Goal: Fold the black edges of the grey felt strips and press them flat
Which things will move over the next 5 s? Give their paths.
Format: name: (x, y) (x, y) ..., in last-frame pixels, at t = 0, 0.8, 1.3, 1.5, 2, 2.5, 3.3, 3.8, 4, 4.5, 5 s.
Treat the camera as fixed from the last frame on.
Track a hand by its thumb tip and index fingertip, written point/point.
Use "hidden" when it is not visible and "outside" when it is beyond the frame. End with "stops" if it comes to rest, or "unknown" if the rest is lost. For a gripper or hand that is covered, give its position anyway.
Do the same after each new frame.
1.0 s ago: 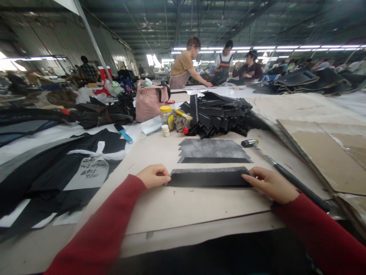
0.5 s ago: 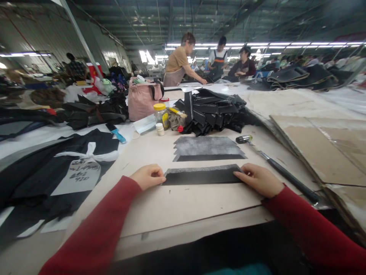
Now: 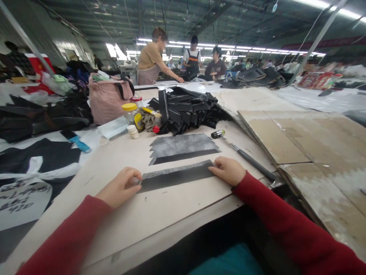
black and grey felt strip: (176, 176) (177, 176) (172, 177) (188, 170) (187, 172) (173, 176) stops
left hand: (140, 186)/(140, 181) (138, 189)/(144, 188) (146, 180)/(148, 182) (164, 178)/(169, 178) (164, 180)/(169, 179) (209, 172)/(217, 173) (209, 171)/(214, 170) (209, 171)/(213, 166) (209, 171)/(212, 165) (208, 170)/(210, 162) (211, 169)/(215, 164)
right hand: (210, 167)/(217, 171) (211, 169)/(213, 163) (202, 175)/(196, 174) (177, 193)/(174, 177) (220, 177)/(217, 167) (223, 167)/(217, 166) (227, 170)/(221, 168) (219, 169)/(216, 166) (219, 169)/(212, 165) stops

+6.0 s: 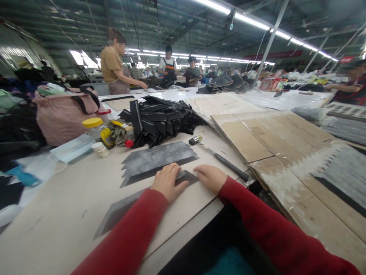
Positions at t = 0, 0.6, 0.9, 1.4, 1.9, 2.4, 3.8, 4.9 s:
black and grey felt strip: (141, 197) (139, 197) (139, 197) (140, 194) (170, 186) (167, 192) (158, 194) (145, 201)
left hand: (186, 182)/(182, 170) (177, 177)/(180, 174) (177, 177)/(179, 174) (178, 178)/(179, 179) (166, 182)/(171, 178) (166, 185)/(171, 186) (147, 190)/(157, 185) (132, 198)/(144, 196)
right hand: (199, 174)/(193, 174) (189, 174)/(187, 173) (191, 173)/(180, 171) (188, 175)/(184, 177) (179, 179)/(180, 177) (173, 184)/(176, 184) (169, 184)/(162, 183) (151, 194)/(149, 197)

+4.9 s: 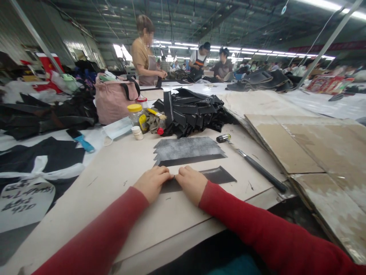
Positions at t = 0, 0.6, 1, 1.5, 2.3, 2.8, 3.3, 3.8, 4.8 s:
black and grey felt strip: (174, 185) (179, 190) (202, 200) (194, 215) (191, 215) (192, 216) (190, 216) (191, 215) (194, 219)
left hand: (164, 179)/(173, 180) (159, 183)/(162, 168) (166, 183)/(170, 176) (169, 178)/(172, 171) (166, 175)/(170, 174) (166, 176)/(170, 178) (158, 178)/(165, 181) (173, 180)/(177, 175) (180, 181)/(178, 181)
right hand: (180, 180)/(178, 182) (185, 195)/(182, 187) (202, 200)/(196, 196) (183, 191)/(188, 186) (178, 175)/(174, 174) (180, 175)/(175, 177) (179, 177)/(175, 180) (186, 170)/(179, 169) (186, 182)/(184, 180)

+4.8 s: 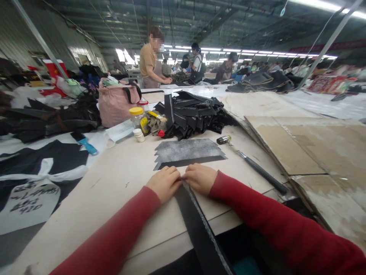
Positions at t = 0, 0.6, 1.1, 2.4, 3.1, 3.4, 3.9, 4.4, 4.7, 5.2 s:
black and grey felt strip: (194, 219) (198, 190) (216, 186) (212, 184) (204, 186) (199, 187) stops
small mallet with black handle: (248, 160) (248, 160) (248, 160) (248, 160) (244, 153) (204, 194) (209, 181) (225, 199) (236, 198) (250, 185)
left hand: (181, 182)/(179, 182) (174, 176)/(176, 179) (172, 176)/(171, 181) (169, 186)/(172, 188) (169, 189)/(171, 187) (170, 189)/(171, 187) (170, 188)/(171, 186) stops
right hand: (187, 183)/(185, 181) (189, 180)/(188, 180) (184, 182)/(178, 179) (181, 187)/(179, 187) (242, 155)/(238, 150) (214, 189)/(204, 173) (218, 195)/(207, 175) (236, 200)/(222, 182) (248, 199)/(233, 179) (257, 196)/(244, 176)

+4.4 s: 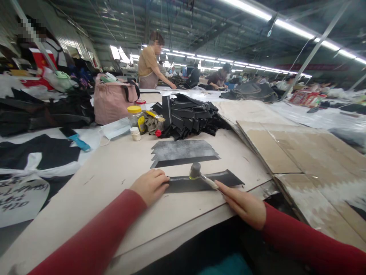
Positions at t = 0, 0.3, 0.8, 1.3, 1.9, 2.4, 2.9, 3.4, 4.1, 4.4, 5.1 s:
black and grey felt strip: (197, 184) (196, 183) (196, 182) (196, 182) (197, 183) (188, 159) (186, 99) (194, 99) (194, 99) hidden hidden
small mallet with black handle: (220, 189) (229, 188) (241, 178) (265, 173) (238, 153) (221, 141) stops
black and grey felt strip: (186, 159) (186, 159) (186, 159) (186, 159) (186, 159) (186, 159) (186, 159) (186, 159) (184, 152) (188, 151) (39, 77)
left hand: (167, 183)/(169, 182) (166, 184)/(169, 181) (166, 183)/(169, 181) (166, 183)/(169, 180) (163, 182)/(163, 182) (151, 160)/(151, 159) (155, 164)/(156, 161) (196, 164)/(199, 164) (199, 150)/(200, 153) (194, 147)/(195, 150) (19, 84)/(28, 89)
right hand: (229, 192)/(216, 177) (239, 191)/(226, 175) (247, 189)/(236, 172) (257, 192)/(249, 171) (234, 156)/(230, 148) (209, 150)/(202, 151) (198, 99)/(194, 97) (216, 134)/(213, 134) (210, 142)/(206, 147) (200, 154)/(196, 155) (199, 157)/(196, 157)

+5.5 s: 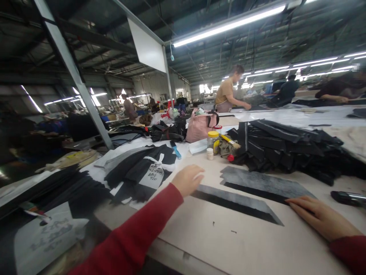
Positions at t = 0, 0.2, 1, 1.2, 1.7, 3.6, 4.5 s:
bunch of grey felt strips: (113, 157) (113, 157) (106, 117) (106, 112) (173, 157) hidden (179, 152)
left hand: (202, 177)/(205, 173) (162, 158)/(164, 157) unknown

